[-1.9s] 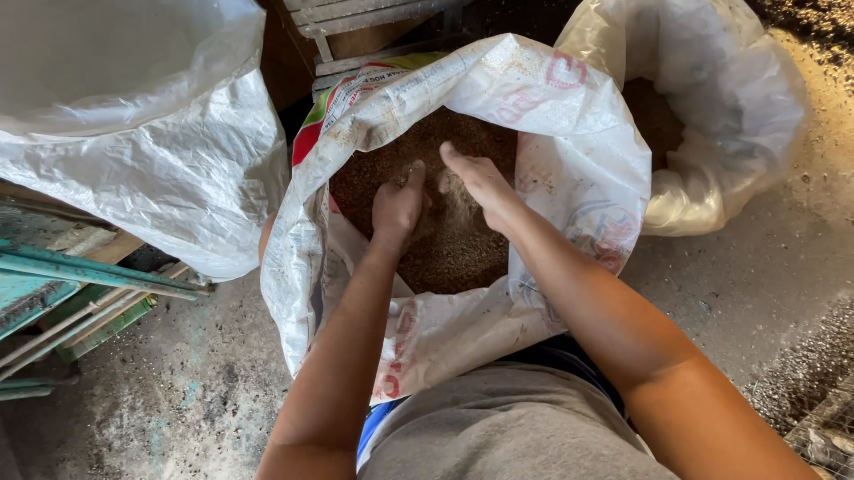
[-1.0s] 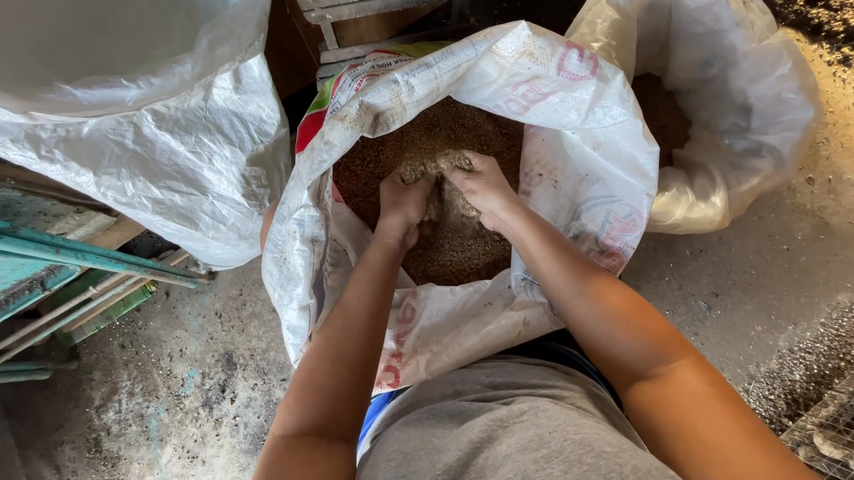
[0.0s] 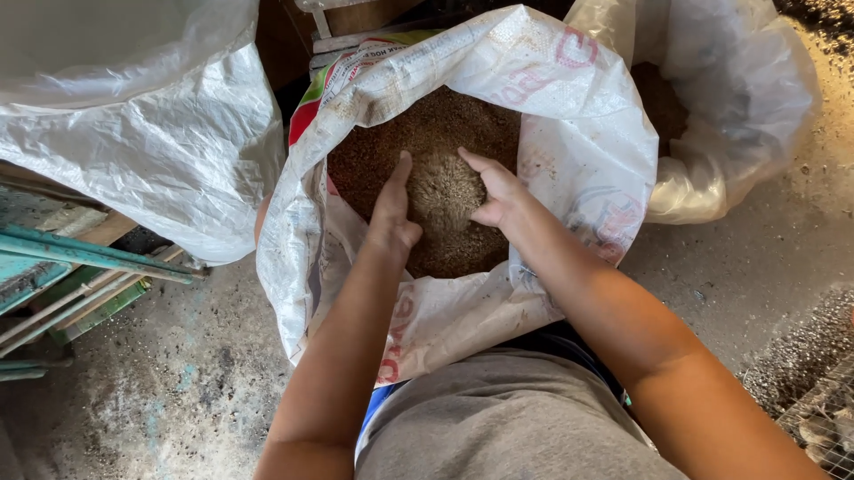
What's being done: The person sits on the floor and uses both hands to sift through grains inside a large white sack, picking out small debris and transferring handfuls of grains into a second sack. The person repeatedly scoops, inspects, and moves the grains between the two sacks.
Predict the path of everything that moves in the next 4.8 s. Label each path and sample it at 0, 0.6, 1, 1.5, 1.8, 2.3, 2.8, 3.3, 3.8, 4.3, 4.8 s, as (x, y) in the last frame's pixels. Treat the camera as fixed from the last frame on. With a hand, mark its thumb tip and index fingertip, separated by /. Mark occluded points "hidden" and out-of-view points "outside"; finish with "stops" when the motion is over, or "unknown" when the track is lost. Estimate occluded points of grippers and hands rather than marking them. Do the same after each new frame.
brown feed grains: (443, 193) (455, 178) (463, 163) (466, 201) (534, 130) (354, 229) (348, 237) (344, 241) (322, 247) (507, 143) (696, 62)
left hand: (416, 141)/(410, 158) (442, 166)/(452, 174) (420, 164)/(427, 179) (422, 175)/(427, 189) (425, 177)/(425, 187) (380, 182)/(382, 191) (374, 191)/(375, 200) (375, 192)/(378, 202) (391, 184)/(393, 194) (673, 43)/(676, 61) outside/(738, 9)
right hand: (444, 138)/(461, 167) (453, 143)/(450, 155) (476, 126)/(469, 141) (479, 162)/(472, 171) (580, 60)/(581, 85) (744, 16)/(720, 38) (785, 17)/(742, 42) (734, 48)/(744, 35) (726, 31)/(718, 49) (611, 185)/(599, 177) (603, 187)/(591, 181)

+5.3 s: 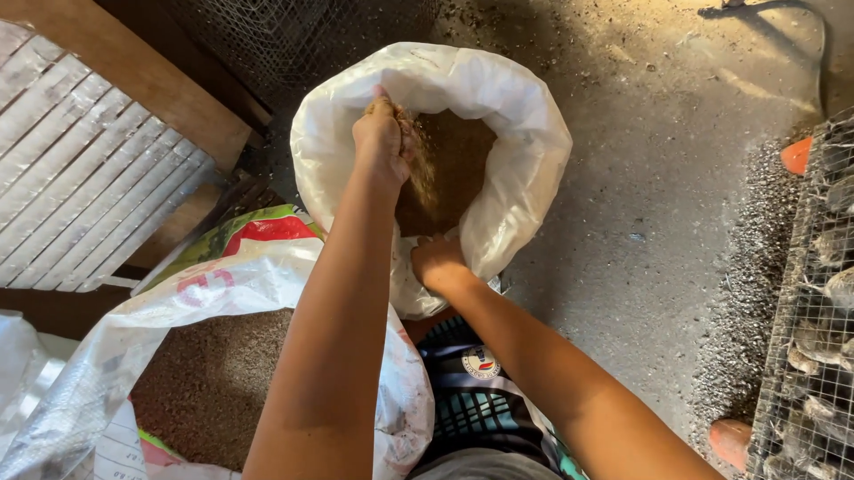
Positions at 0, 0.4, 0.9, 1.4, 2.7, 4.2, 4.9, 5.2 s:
brown feed grains: (411, 144) (409, 149) (209, 385) (209, 385) (276, 366) (244, 414) (254, 393) (290, 375)
cream plastic sack: (434, 171) (433, 168) (433, 166) (442, 163) (412, 175) stops
left hand: (375, 86)/(394, 113) (400, 102)/(398, 113) (392, 140)/(402, 131) (277, 253)/(275, 221) (261, 363)/(260, 344) (195, 407)/(226, 404) (234, 383)/(232, 380) (255, 394)/(254, 380)
right hand: (429, 270)/(419, 261) (428, 269)/(417, 259) (420, 261)/(414, 255) (427, 255)/(423, 254) (292, 399)/(285, 355) (188, 416)/(249, 368) (219, 390)/(235, 362) (293, 352)/(310, 333)

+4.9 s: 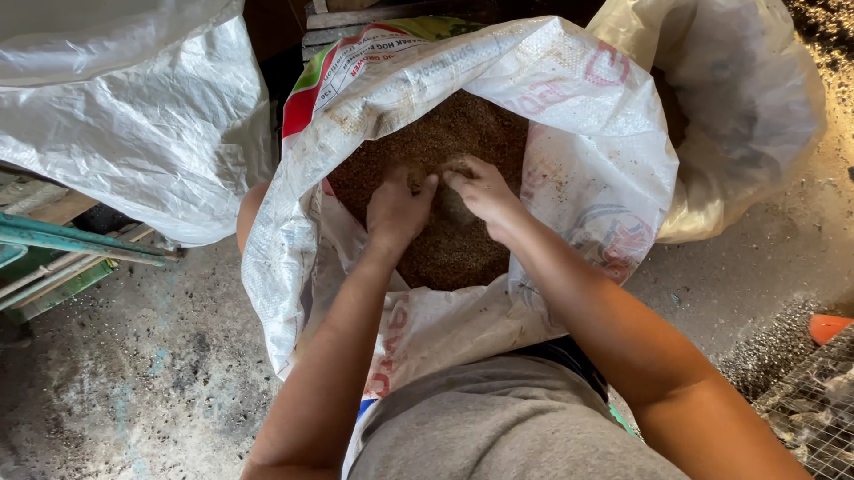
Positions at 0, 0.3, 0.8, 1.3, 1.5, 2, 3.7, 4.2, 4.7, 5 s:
brown feed grains: (443, 193) (448, 203) (447, 193) (447, 191) (464, 192) (650, 106) (779, 91) (767, 97) (438, 164) (438, 164)
left hand: (439, 172)/(407, 169) (437, 195)/(417, 183) (419, 134)/(415, 160) (430, 154)/(440, 170) (433, 156)/(445, 171) (623, 53)/(631, 69) unknown
right hand: (438, 168)/(446, 155) (455, 186)/(463, 182) (458, 133)/(459, 136) (444, 147)/(441, 151) (468, 139)/(465, 157) (687, 35)/(688, 59) (788, 61)/(781, 54) (787, 67)/(770, 51) (746, 75)/(740, 75) (749, 98)/(769, 91)

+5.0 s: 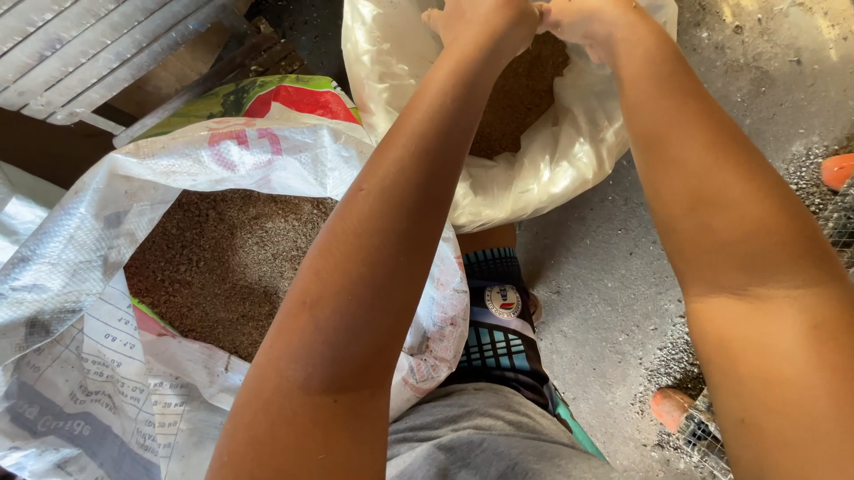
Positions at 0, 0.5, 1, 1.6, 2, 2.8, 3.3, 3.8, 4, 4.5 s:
brown feed grains: (224, 264) (224, 264) (224, 264) (293, 288) (294, 282) (235, 292) (266, 276) (264, 296) (266, 273) (213, 281)
left hand: (505, 26)/(516, 16) (366, 214)/(362, 159) (210, 299)/(197, 279) (250, 286)/(223, 257) (310, 320)/(252, 261) (206, 301)/(193, 267) (224, 289)/(216, 270) (232, 284)/(241, 269) (231, 268)/(225, 259) (199, 266)/(191, 249)
right hand: (540, 33)/(557, 15) (501, 130)/(481, 130) (271, 345)/(257, 349) (244, 275)/(240, 263) (287, 324)/(267, 261) (162, 294)/(234, 263) (252, 263)/(263, 241) (223, 316)/(273, 261) (262, 287)/(267, 253) (198, 296)/(180, 279)

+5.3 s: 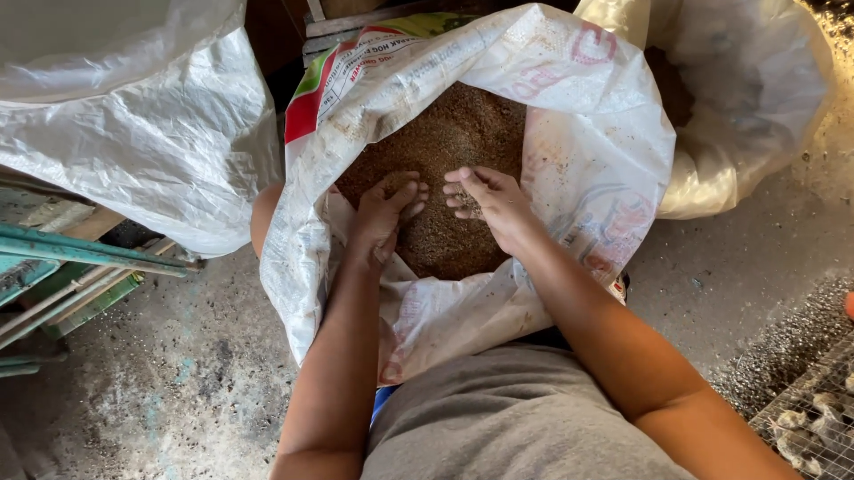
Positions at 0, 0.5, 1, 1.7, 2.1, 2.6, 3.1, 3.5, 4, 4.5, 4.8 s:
brown feed grains: (447, 197) (442, 178) stops
left hand: (416, 184)/(418, 177) (406, 181)/(414, 178) (410, 180)/(412, 179) (405, 183)/(412, 179) (413, 181)/(414, 186) (394, 184)/(401, 170) (401, 184)/(403, 169) (398, 173)/(414, 186) (392, 176)/(408, 167) (402, 179)/(413, 174) (416, 188)/(421, 181)
right hand: (461, 170)/(449, 178) (451, 227)/(448, 220) (451, 228)/(453, 222) (448, 223)/(449, 212) stops

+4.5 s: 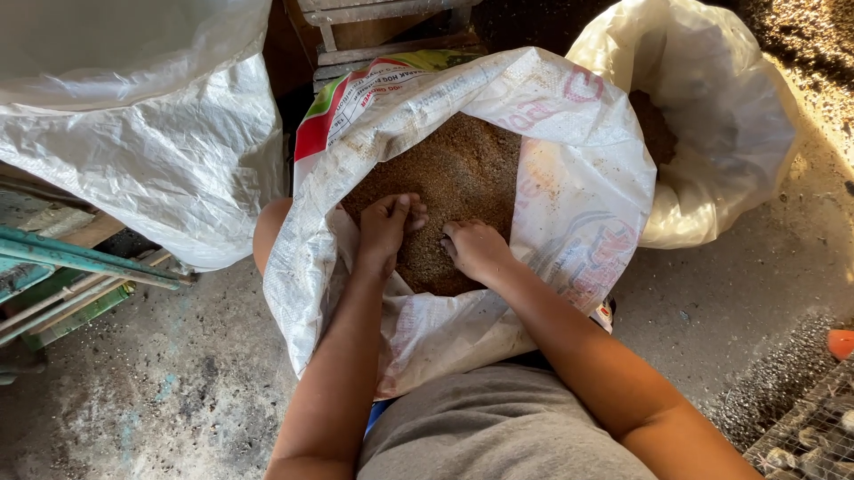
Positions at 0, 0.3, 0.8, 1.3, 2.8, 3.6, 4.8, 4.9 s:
brown feed grains: (440, 197) (440, 197) (440, 197) (438, 210) (440, 217) (445, 191) (438, 210) (438, 210)
left hand: (403, 199)/(414, 194) (416, 208)/(421, 202) (437, 217)/(433, 212) (430, 268)/(425, 200) (433, 280)/(420, 203) (431, 197)/(419, 165) (381, 241)/(387, 206) (381, 242)/(387, 205)
right hand: (446, 242)/(444, 226) (447, 242)/(444, 227) (448, 244)/(445, 229) (445, 243)/(455, 205) (450, 268)/(450, 209) (447, 187)/(468, 159) (445, 227)/(439, 207) (454, 199)/(451, 195)

